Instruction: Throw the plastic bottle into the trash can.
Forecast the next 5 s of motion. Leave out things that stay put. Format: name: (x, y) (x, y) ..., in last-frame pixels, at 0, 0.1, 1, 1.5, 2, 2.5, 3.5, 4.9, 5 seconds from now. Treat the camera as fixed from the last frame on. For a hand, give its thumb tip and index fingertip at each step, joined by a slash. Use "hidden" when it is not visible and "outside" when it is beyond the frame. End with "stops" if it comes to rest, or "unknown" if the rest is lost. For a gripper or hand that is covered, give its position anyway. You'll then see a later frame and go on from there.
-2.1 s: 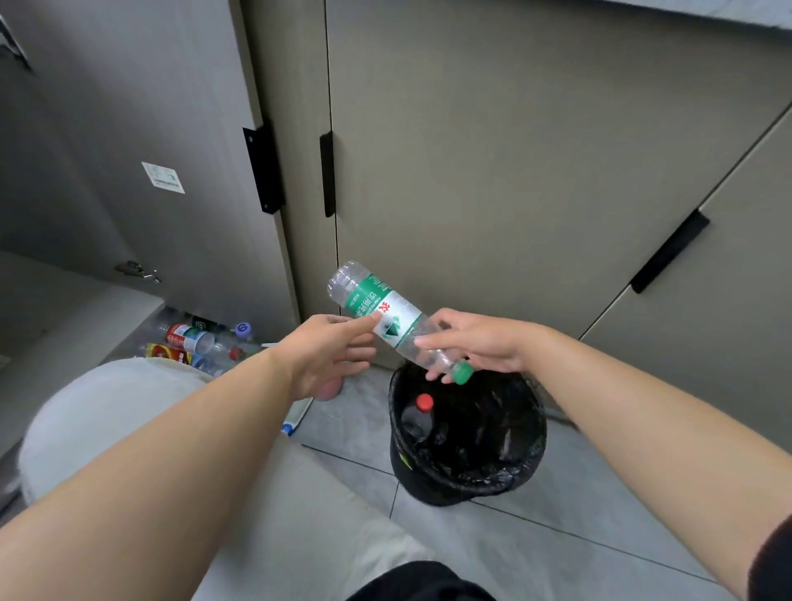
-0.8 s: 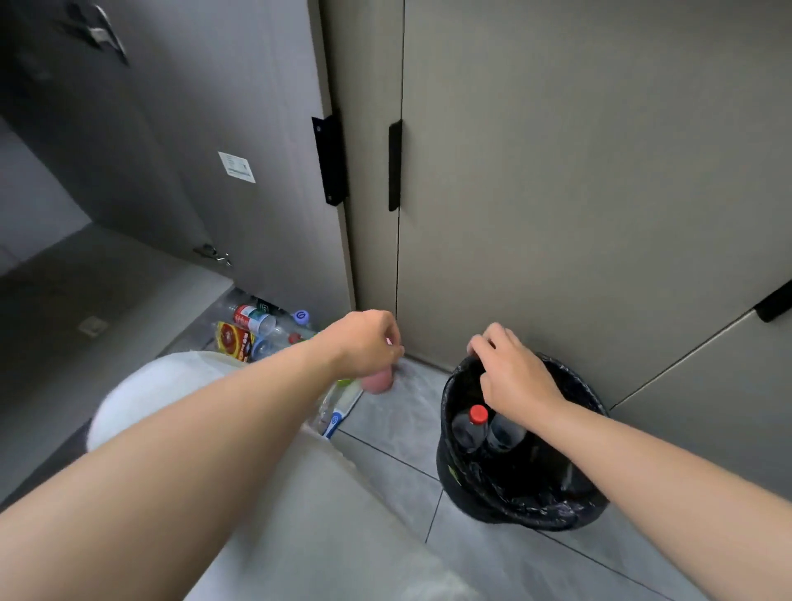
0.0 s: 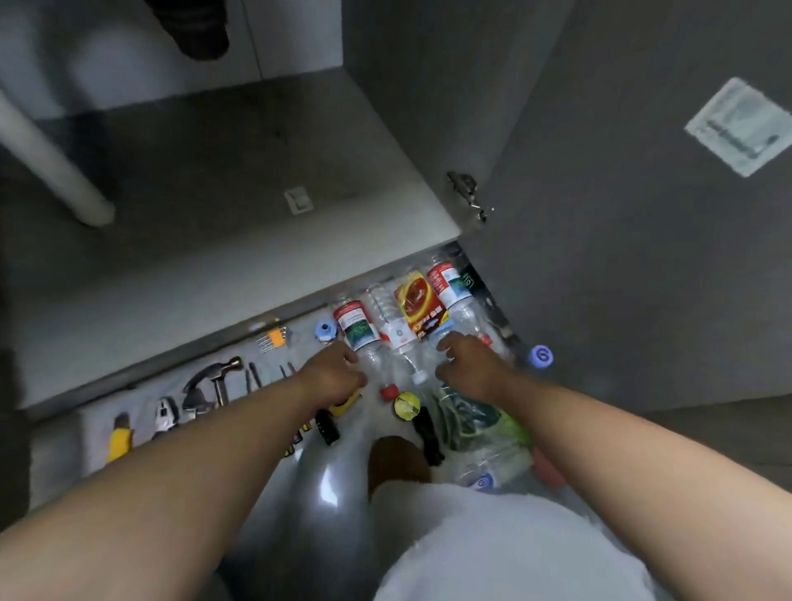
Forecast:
clear bottle with red cap and red-white label: (360, 332) (360, 332) (384, 329) outside outside outside outside outside outside
clear bottle with white cap and orange-white label: (395, 326) (395, 326) (426, 325) outside outside outside outside stops
left hand: (366, 378)/(359, 365) (375, 378)/(358, 354) (410, 380)/(395, 349) (791, 566)/(705, 426) outside outside outside outside outside
right hand: (435, 368)/(438, 346) (417, 367)/(425, 345) (418, 350)/(436, 332) outside/(791, 466) outside outside outside outside outside

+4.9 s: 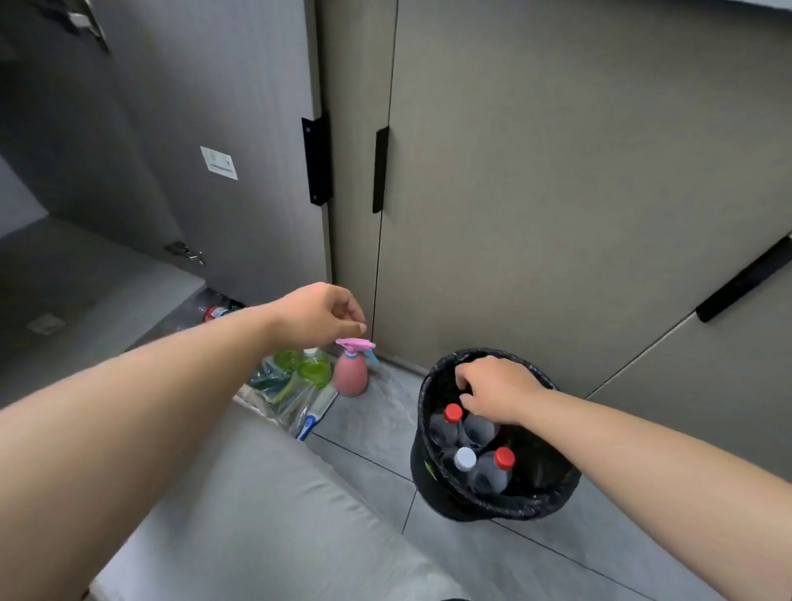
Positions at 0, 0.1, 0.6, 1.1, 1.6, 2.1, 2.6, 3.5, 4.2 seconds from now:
clear bottle with white cap and light blue label: (221, 346) (221, 346) (221, 346) (210, 342) (159, 350) (105, 401) (104, 382) (242, 238) (533, 389)
flat printed packet, red-yellow on one side and white on the other: (196, 353) (196, 353) (196, 353) (196, 353) (196, 353) (168, 389) (170, 374) (221, 236) (393, 336)
left hand: (364, 330)/(363, 329) (313, 299)/(309, 298) (138, 367)/(143, 371) (163, 395)/(169, 392) (168, 341)/(177, 350) (129, 393)/(115, 400) (125, 374)/(117, 376) (268, 226)/(282, 249) (383, 354)/(400, 341)
right hand: (469, 400)/(467, 392) (419, 360)/(415, 359) (230, 353)/(225, 346) (220, 366)/(232, 345) (177, 377)/(191, 361) (172, 394)/(187, 371) (170, 367)/(179, 367) (272, 228)/(264, 238) (526, 399)/(539, 376)

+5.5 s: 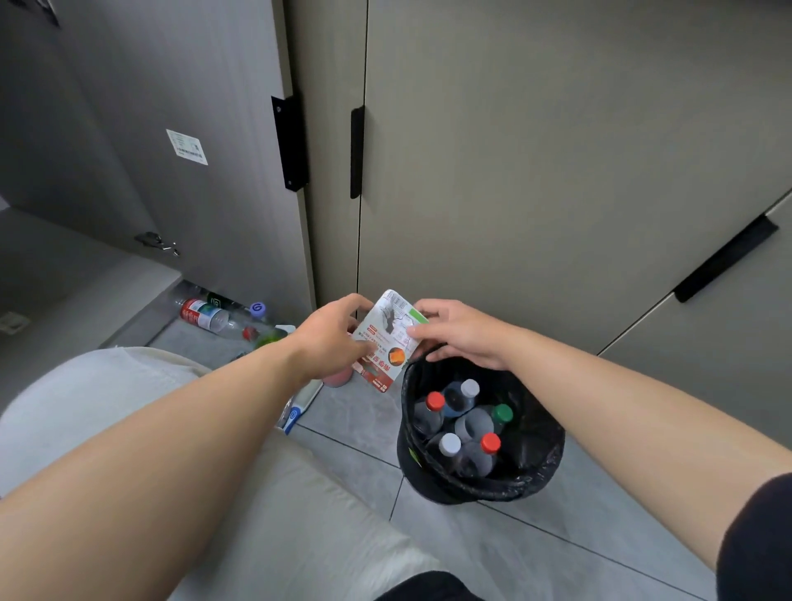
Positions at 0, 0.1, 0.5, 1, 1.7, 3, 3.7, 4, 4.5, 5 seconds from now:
flat printed packet, red-yellow on one side and white on the other: (389, 340) (400, 341) (438, 397) hidden hidden hidden hidden hidden hidden hidden
clear bottle with red cap and red-white label: (209, 317) (209, 317) (209, 317) (209, 317) (209, 317) (165, 399) (155, 401) (136, 376) (188, 274) (385, 331)
clear bottle with white cap and dark green label: (219, 302) (219, 302) (219, 302) (219, 302) (219, 302) (216, 302) (189, 334) (174, 322) (276, 276) (534, 351)
left hand: (373, 343)/(376, 314) (375, 347)/(380, 327) (366, 347)/(374, 342) (321, 341)/(324, 341) (111, 368)/(124, 367) (135, 363)/(145, 372) (131, 367)/(141, 377) (131, 359)/(122, 359) (184, 272)/(172, 281) (413, 327)/(390, 343)
right hand: (407, 328)/(403, 330) (426, 338)/(423, 335) (458, 385)/(462, 390) (400, 346)/(407, 356) (186, 345)/(195, 324) (206, 328)/(211, 298) (186, 350)/(201, 325) (158, 335)/(190, 318) (264, 290)/(283, 255) (554, 352)/(559, 326)

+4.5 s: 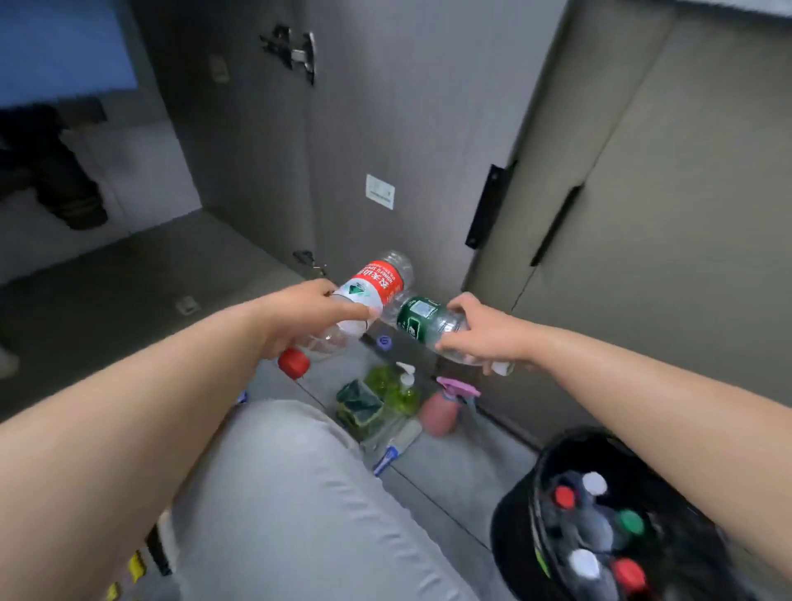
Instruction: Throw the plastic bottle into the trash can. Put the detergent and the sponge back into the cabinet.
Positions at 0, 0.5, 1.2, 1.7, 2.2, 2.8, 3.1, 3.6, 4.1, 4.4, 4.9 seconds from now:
clear bottle with red cap and red-white label: (353, 306) (541, 413) (542, 415) (584, 431) (597, 426) (685, 484) (645, 514) (623, 524) hidden hidden hidden
clear bottle with white cap and dark green label: (433, 326) (741, 496) (658, 569) (653, 569) (653, 569) (653, 569) (653, 569) (653, 569) (653, 569) hidden hidden
pink spray bottle: (442, 409) (442, 409) (442, 409) (442, 409) (442, 409) (442, 409) (442, 409) (442, 409) (442, 409) (441, 410) (358, 359)
left hand: (374, 314)/(351, 315) (605, 432)/(565, 438) (576, 444)/(543, 415) (593, 448)/(568, 412) (600, 424)/(583, 408) (575, 422)/(571, 415) (539, 424)/(553, 422) (531, 411)/(537, 411) (351, 319)/(355, 319) (311, 352)/(321, 351) (362, 363)/(357, 328)
right hand: (428, 342)/(444, 307) (786, 512)/(786, 475) (685, 580)/(674, 564) (672, 493)/(661, 479) (580, 450)/(584, 389) (690, 483)/(706, 434) (673, 490)/(664, 481) (649, 490)/(634, 476) (459, 385)/(460, 370) (460, 391)/(460, 390) (370, 308)/(372, 316)

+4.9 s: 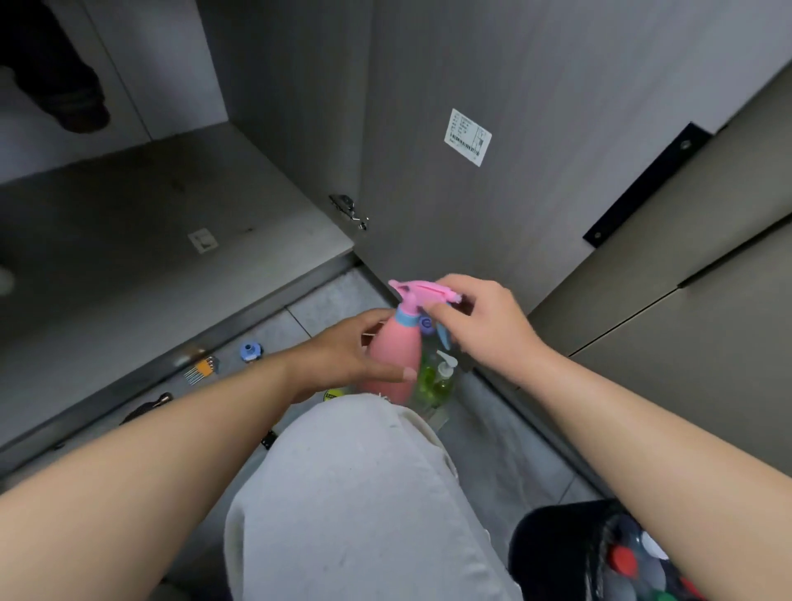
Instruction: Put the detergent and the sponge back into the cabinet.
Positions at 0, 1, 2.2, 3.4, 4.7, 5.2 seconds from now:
pink spray bottle: (397, 349) (298, 353) (313, 331) (375, 303) stops
green detergent bottle with white pump: (436, 382) (424, 374) (348, 277) (355, 283) stops
clear bag of green and yellow sponges: (379, 393) (379, 393) (379, 393) (350, 406) (384, 391) (384, 391)
blue-capped bottle of green liquid: (426, 332) (426, 332) (426, 332) (426, 332) (408, 342) (323, 293)
left hand: (411, 372)/(407, 319) (297, 334)/(279, 308) (306, 312)/(290, 287) (323, 417)/(320, 402) (329, 370)/(335, 364) (319, 377)/(322, 371)
right hand: (432, 303)/(433, 313) (425, 346)/(430, 345) (317, 235)/(311, 236) (358, 410)/(349, 391) (411, 324)/(411, 318) (331, 271)/(325, 264)

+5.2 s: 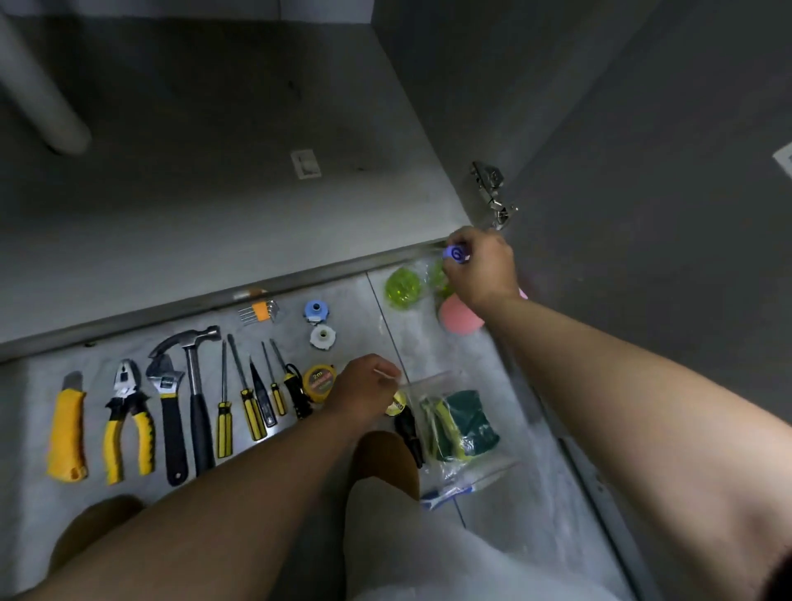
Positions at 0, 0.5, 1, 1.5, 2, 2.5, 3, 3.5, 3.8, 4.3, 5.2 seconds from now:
clear bag of green and yellow sponges: (458, 425) (460, 426) (463, 416) (494, 385) (495, 374) stops
blue and white scrub brush: (464, 487) (464, 487) (464, 487) (464, 487) (502, 476) (486, 459) (446, 334) (431, 337) (414, 323) stops
small round tape roll with yellow label: (395, 401) (395, 401) (395, 401) (395, 401) (395, 401) (397, 409) (386, 398) (374, 387) (368, 368) (310, 353) (390, 335)
small black rolled bundle: (408, 436) (408, 436) (408, 436) (408, 436) (408, 436) (408, 436) (408, 436) (408, 436) (408, 426) (372, 324) (361, 286)
left hand: (392, 382)/(400, 379) (452, 412)/(448, 382) (458, 415)/(439, 376) (475, 392)/(445, 356) (442, 399)/(454, 372) (382, 417)/(402, 391) (354, 415)/(386, 385) (355, 405)/(385, 385) (381, 380)/(378, 358) (318, 359)/(318, 343) (315, 373)/(319, 362)
right hand: (453, 262)/(447, 249) (476, 395)/(488, 381) (477, 430)/(463, 435) (513, 404)/(509, 414) (498, 444)/(506, 439) (455, 491)/(455, 485) (446, 383)/(436, 352) (427, 410)/(425, 361) (406, 436)/(416, 432) (388, 338)/(385, 328) (399, 349)/(393, 347)

